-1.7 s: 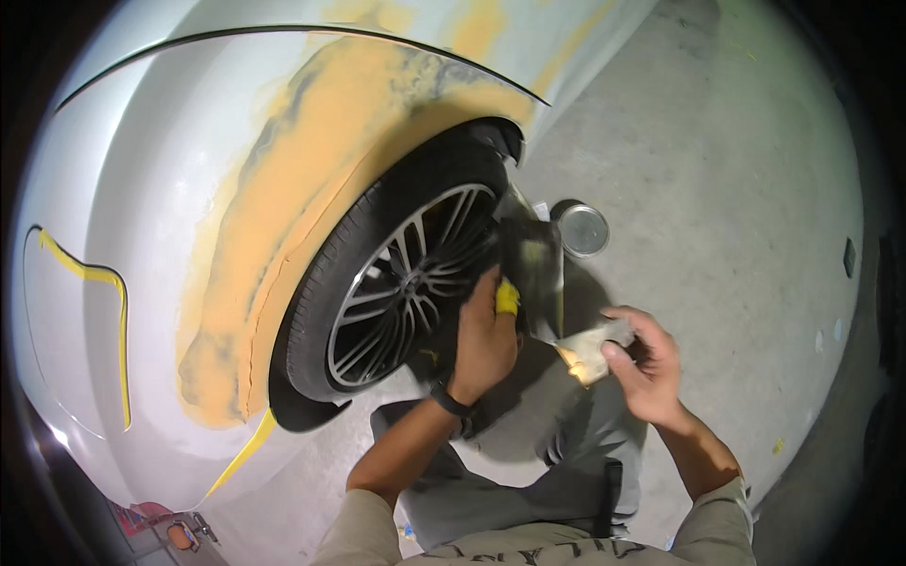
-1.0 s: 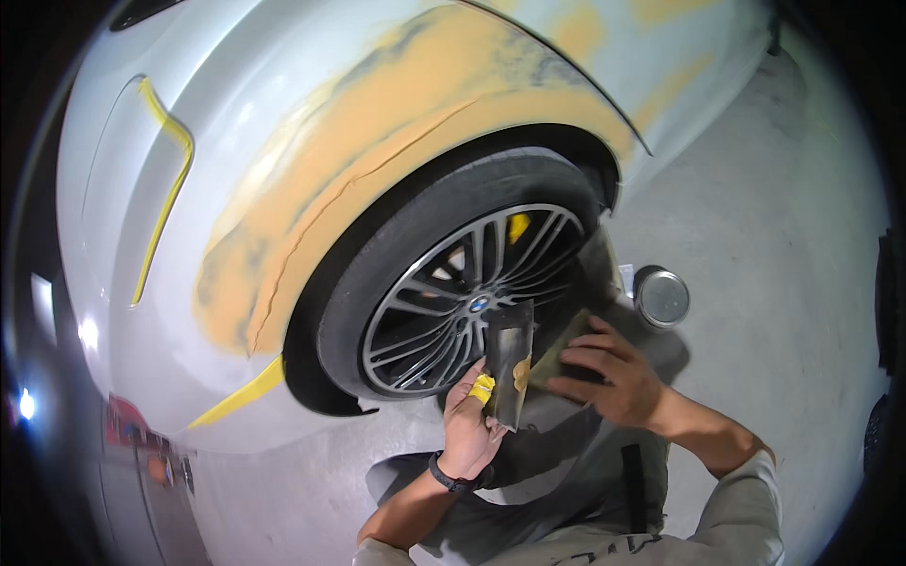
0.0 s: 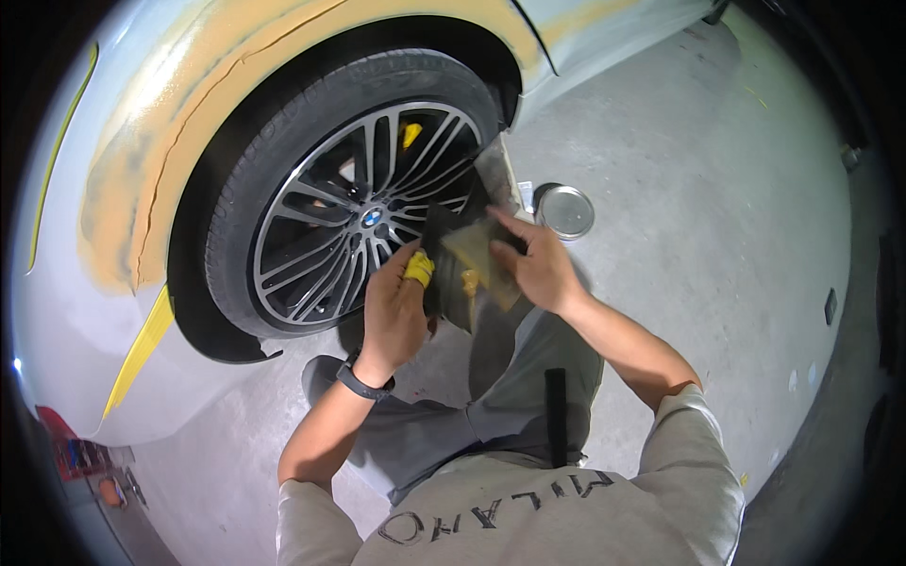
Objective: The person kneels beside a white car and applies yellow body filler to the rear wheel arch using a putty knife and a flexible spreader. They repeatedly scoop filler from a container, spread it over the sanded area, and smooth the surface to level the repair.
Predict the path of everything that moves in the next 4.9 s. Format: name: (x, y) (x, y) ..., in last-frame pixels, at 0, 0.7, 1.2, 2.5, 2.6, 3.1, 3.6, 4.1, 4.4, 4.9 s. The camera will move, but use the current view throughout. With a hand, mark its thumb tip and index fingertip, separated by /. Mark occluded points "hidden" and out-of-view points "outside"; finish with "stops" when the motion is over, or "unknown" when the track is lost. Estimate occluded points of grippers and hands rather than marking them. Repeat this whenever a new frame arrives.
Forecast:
metal putty knife with wide blade: (444, 266) (370, 285) (319, 281) (317, 298) (312, 295) (325, 256) (315, 305) (303, 332) (293, 326) (290, 309)
flexible filler spreader: (484, 259) (374, 343) (381, 248) (296, 71) (282, 81) (377, 251) outside (246, 104) (233, 165) (380, 232)
left hand: (412, 276)/(438, 247) (337, 325)/(360, 294) (309, 312)/(312, 290) (292, 325)/(302, 298) (287, 323)/(298, 294) (293, 279)/(315, 247) (277, 325)/(302, 297) (266, 353)/(285, 325) (261, 349)/(279, 318) (262, 327)/(281, 297)
right hand: (494, 245)/(490, 207) (413, 383)/(352, 376) (418, 274)/(384, 242) (318, 94)/(278, 58) (296, 105)/(260, 81) (392, 304)/(348, 292) (431, 27)/outside (256, 125)/(216, 96) (235, 210)/(197, 197) (395, 251)/(344, 241)

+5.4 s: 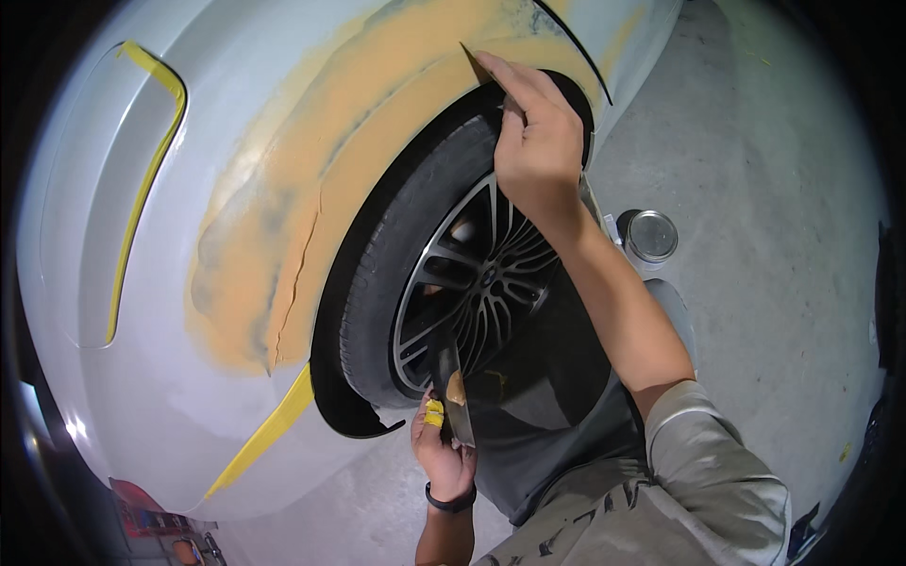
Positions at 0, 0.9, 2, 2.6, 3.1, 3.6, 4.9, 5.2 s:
metal putty knife with wide blade: (452, 386) (470, 421) (471, 375) (542, 299) (560, 279) (625, 190) (458, 242) (456, 248)
flexible filler spreader: (478, 65) (325, 319) (526, 352) (581, 345) (597, 291) (636, 160) (547, 66) (528, 54)
left hand: (428, 407)/(435, 381) (437, 411)/(446, 397) (441, 399)/(449, 364) (504, 293)/(511, 264) (538, 302)/(543, 276) (611, 195)/(600, 183) (428, 256)/(423, 237) (431, 258)/(420, 242)
right hand: (521, 101)/(482, 56) (333, 364)/(300, 343) (549, 370)/(506, 372) (583, 337)/(572, 296) (622, 334)/(599, 316) (641, 165)/(617, 152) (551, 86)/(538, 57) (517, 71)/(511, 43)

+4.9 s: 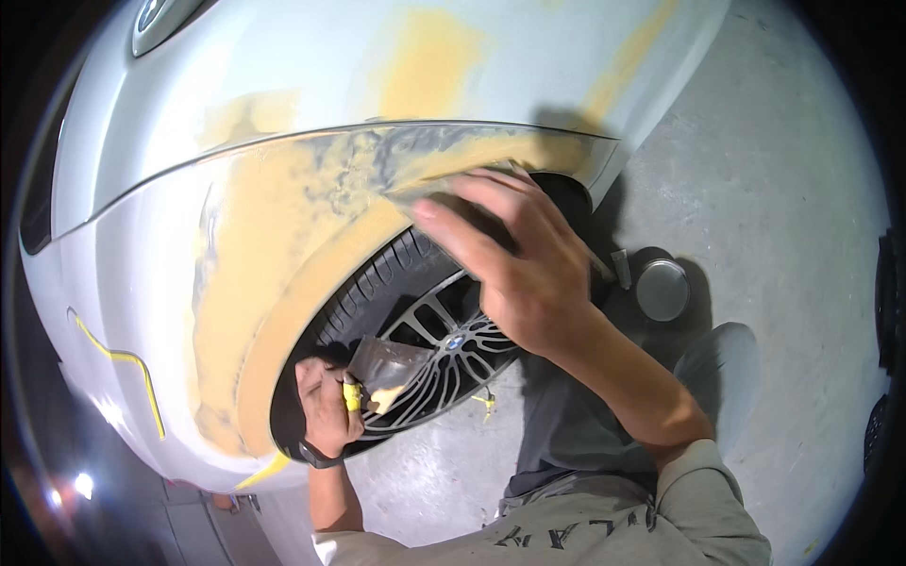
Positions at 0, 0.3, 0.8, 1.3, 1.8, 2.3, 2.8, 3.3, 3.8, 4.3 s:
metal putty knife with wide blade: (385, 375) (386, 377) (378, 388) (374, 392) (372, 393) (372, 397) (362, 392) (358, 397) stops
flexible filler spreader: (456, 205) (436, 167) (420, 164) (431, 221) (407, 182) (407, 213) (479, 187) (436, 161) (437, 158) (421, 207)
left hand: (354, 390)/(347, 377) (358, 391)/(348, 375) (356, 400)/(341, 383) (352, 403)/(335, 387) (351, 405)/(336, 390) (350, 402)/(338, 393) (347, 400)/(332, 386) (341, 404)/(329, 392) stops
right hand: (468, 234)/(425, 207) (422, 200)/(391, 169) (400, 209)/(385, 169) (406, 262)/(387, 234) (374, 212)/(367, 180) (372, 256)/(357, 237) (451, 224)/(450, 189) (392, 207)/(394, 174) (393, 196)/(396, 168) (385, 252)/(387, 233)

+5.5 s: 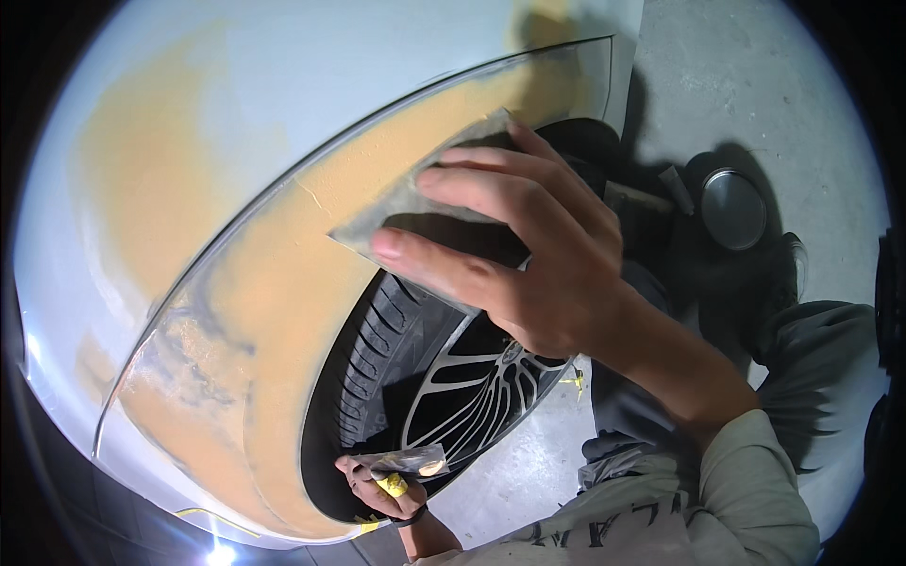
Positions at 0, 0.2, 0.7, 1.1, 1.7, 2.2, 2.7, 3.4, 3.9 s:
metal putty knife with wide blade: (401, 463) (401, 462) (399, 463) (396, 461) (396, 467) (387, 464) (380, 461) (379, 465) (379, 469)
flexible filler spreader: (432, 212) (420, 171) (442, 226) (470, 186) (430, 218) (497, 126) (547, 113) (512, 116) (525, 172)
left hand: (391, 476)/(378, 469) (393, 476)/(378, 470) (390, 478)/(376, 468) (392, 477)/(378, 466) (390, 483)/(371, 462) (377, 487)/(339, 458) (379, 483)/(335, 454) (376, 487)/(336, 459) (372, 470)/(333, 472)
right hand: (406, 261)/(371, 239) (409, 230)/(373, 206) (431, 292)/(405, 274) (469, 231)/(430, 206) (399, 290)/(375, 267) (481, 170)/(459, 142) (518, 152)/(500, 128) (495, 173)/(470, 141) (504, 220)/(489, 202)

